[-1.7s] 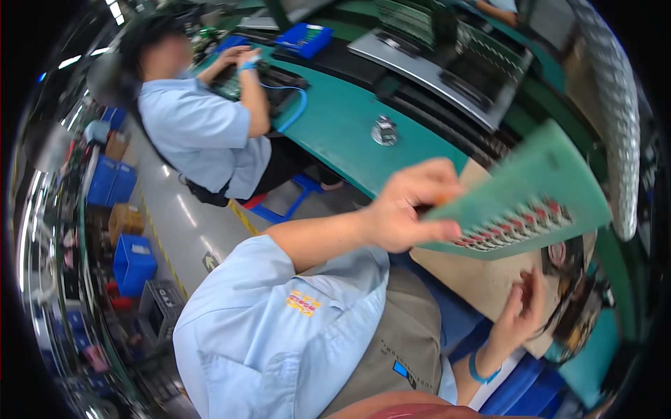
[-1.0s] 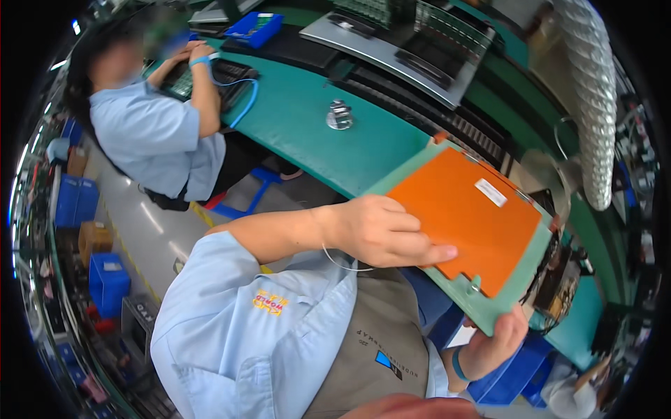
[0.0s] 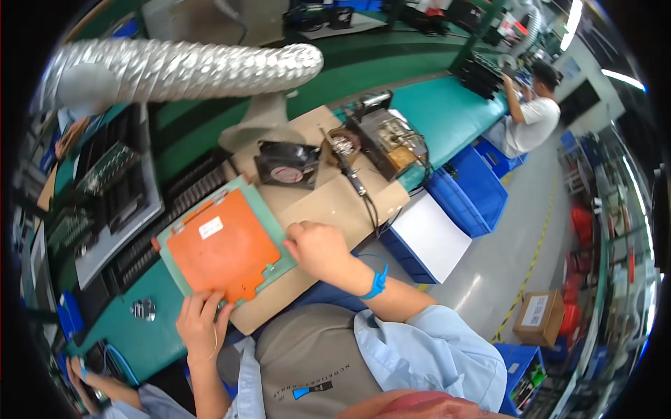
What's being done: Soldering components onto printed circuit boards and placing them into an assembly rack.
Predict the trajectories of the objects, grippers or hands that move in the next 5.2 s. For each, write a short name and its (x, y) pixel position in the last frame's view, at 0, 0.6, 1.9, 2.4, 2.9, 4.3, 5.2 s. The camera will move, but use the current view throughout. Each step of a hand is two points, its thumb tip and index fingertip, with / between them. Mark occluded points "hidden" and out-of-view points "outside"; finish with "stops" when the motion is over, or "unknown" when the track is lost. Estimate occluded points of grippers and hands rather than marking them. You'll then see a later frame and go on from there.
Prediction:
green soldering jig with orange hinged lid: (223, 246) (227, 247) (214, 264) (190, 250) (199, 238) (186, 236) (186, 236)
thin solder wire: (215, 340) (192, 344) (164, 337) (175, 330) (183, 314) (199, 283) (202, 279)
left hand: (232, 305)/(222, 294) (224, 309)/(211, 303) (175, 293)/(170, 276) (134, 192)/(136, 188) (151, 178)/(151, 179) (234, 274)/(222, 221) (242, 269)/(229, 220)
right hand: (291, 245)/(299, 242) (269, 268)/(274, 259) (279, 265)/(269, 219) (279, 256)/(267, 229) (286, 251)/(276, 230) (291, 253)/(282, 242) (290, 252)/(282, 245)

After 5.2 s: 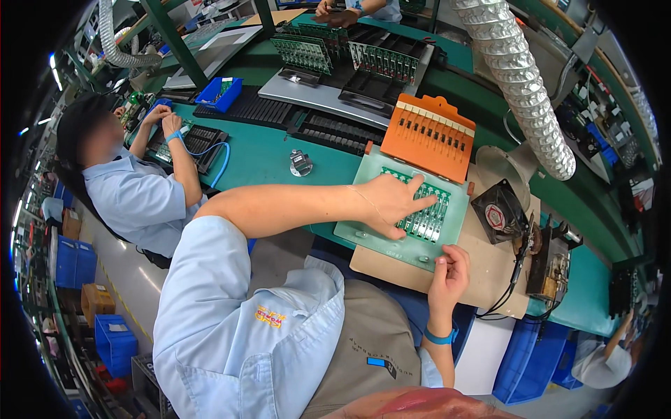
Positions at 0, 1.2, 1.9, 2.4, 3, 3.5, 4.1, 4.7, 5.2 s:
green circuit board panel: (417, 207) (425, 199) (393, 201) (305, 26) (330, 31) (335, 34) (326, 42) (321, 43) hidden
thin solder wire: (367, 201) hidden hidden hidden (306, 135) (305, 143) (303, 145) (306, 139) (304, 131)
left hand: (399, 229)/(432, 195) (405, 229)/(438, 178) (356, 186)/(367, 185) (269, 33)/(273, 28) (320, 13)/(316, 18) (319, 18)/(318, 21) (315, 25)/(316, 23) (325, 22)/(326, 21) (358, 25)/(358, 26)
right hand: (440, 260)/(442, 250) (440, 259)/(440, 250) (425, 252)/(419, 247) (427, 259)/(422, 253) (421, 272)/(419, 263) (419, 271)/(417, 262) unknown

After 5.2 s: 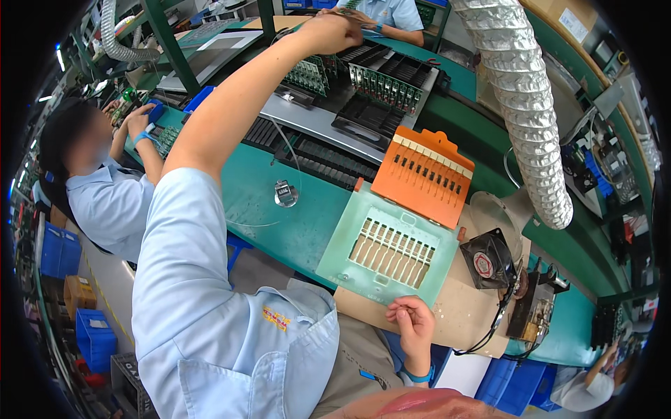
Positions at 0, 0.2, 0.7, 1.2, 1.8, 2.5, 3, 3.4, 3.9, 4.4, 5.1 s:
green circuit board panel: (385, 87) (385, 87) (385, 87) (385, 87) (385, 87) (392, 93) (390, 89) (365, 239) (361, 291) (365, 327) (366, 344)
thin solder wire: (294, 157) (295, 171) (242, 209) (245, 173) (250, 158) (274, 195) (316, 83) (240, 249) (258, 318) (269, 314) (314, 293)
left hand: (362, 45)/(362, 46) (373, 67)/(375, 66) (321, 149)/(323, 142) (287, 181)/(290, 180) (308, 149)/(310, 147) (369, 69)/(373, 67) (364, 75)/(371, 70) (333, 205)/(344, 207) (330, 286)/(337, 292) (341, 293)/(345, 299) (372, 301)/(372, 306)
right hand: (398, 311)/(396, 302) (398, 312)/(396, 303) (403, 310)/(400, 300) (403, 309)/(401, 299) (406, 309)/(405, 300) (401, 314)/(398, 305) (399, 311)/(397, 303) (400, 309)/(397, 304) (420, 326)/(408, 320) (438, 313)/(422, 311) (435, 325)/(425, 327)

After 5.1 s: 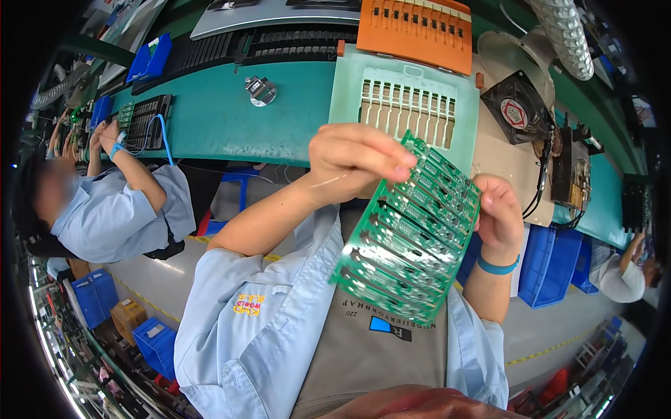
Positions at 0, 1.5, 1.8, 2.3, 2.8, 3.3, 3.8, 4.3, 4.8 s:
green circuit board panel: (409, 230) (413, 110) (413, 109) (414, 107) (412, 109) stops
thin solder wire: (327, 182) (306, 184) (306, 186) (305, 186) (307, 185) (304, 182) (298, 182) (292, 175) (305, 71)
left hand: (403, 172)/(405, 177) (354, 139)/(357, 115) (356, 141)/(359, 119) (357, 139)/(360, 118) (355, 139)/(360, 119) (350, 130)/(361, 120) (351, 136)/(359, 119) (348, 132)/(356, 114) (359, 12)/(362, 0)
right hand: (482, 191)/(471, 195) (463, 156)/(456, 156) (463, 154)/(455, 153) (463, 152)/(454, 151) (456, 155)/(448, 154) (451, 155)/(456, 154) (450, 159)/(456, 157) (453, 150)/(458, 141) (454, 148)/(454, 135)

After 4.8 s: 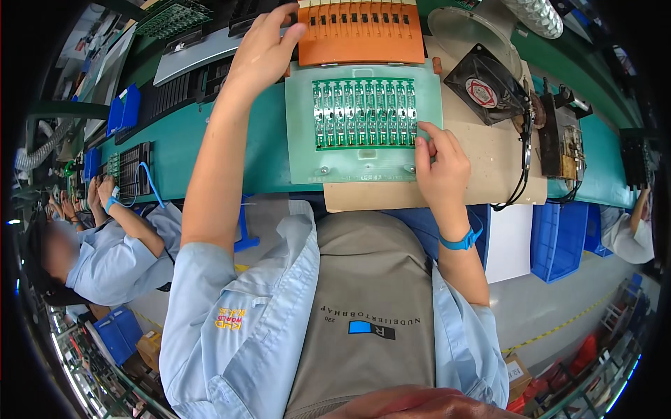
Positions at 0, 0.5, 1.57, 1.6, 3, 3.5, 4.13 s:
green soldering jig with orange hinged lid: (363, 86) (367, 84) (372, 84) (368, 85) (383, 119) (381, 107) (382, 110)
thin solder wire: (261, 96) (266, 21) hidden hidden (283, 211) (330, 183) (326, 190)
left hand: (300, 26)/(302, 11) (310, 5)/outside outside outside (353, 171)/(348, 165) (388, 159)/(390, 124) (387, 163)/(392, 125)
right hand: (425, 143)/(422, 129) (422, 142)/(418, 125) (434, 139)/(428, 129) (435, 140)/(429, 130) (434, 145)/(442, 148) (426, 161)/(435, 172) (424, 161)/(431, 173)

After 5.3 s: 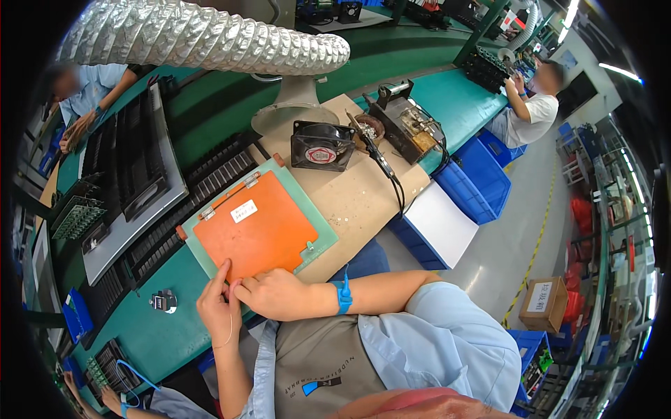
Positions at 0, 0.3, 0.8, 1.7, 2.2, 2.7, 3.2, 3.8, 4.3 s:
thin solder wire: (230, 333) (230, 331) (218, 309) hidden hidden hidden (210, 301) (217, 308) hidden
left hand: (236, 284)/(227, 262) (235, 283)/(227, 260) (225, 275)/(220, 256) (215, 261)/(209, 244) (214, 262)/(208, 245) (216, 265)/(211, 249) (218, 267)/(213, 252) (220, 273)/(217, 258) (224, 278)/(221, 265)
right hand: (248, 294)/(241, 284) (247, 293)/(242, 282) (240, 288)/(238, 277) (237, 284)/(230, 281) (239, 283)/(233, 283) (240, 287)/(236, 284) (242, 290)/(239, 286) (243, 292)/(243, 290) (248, 296)/(246, 294)

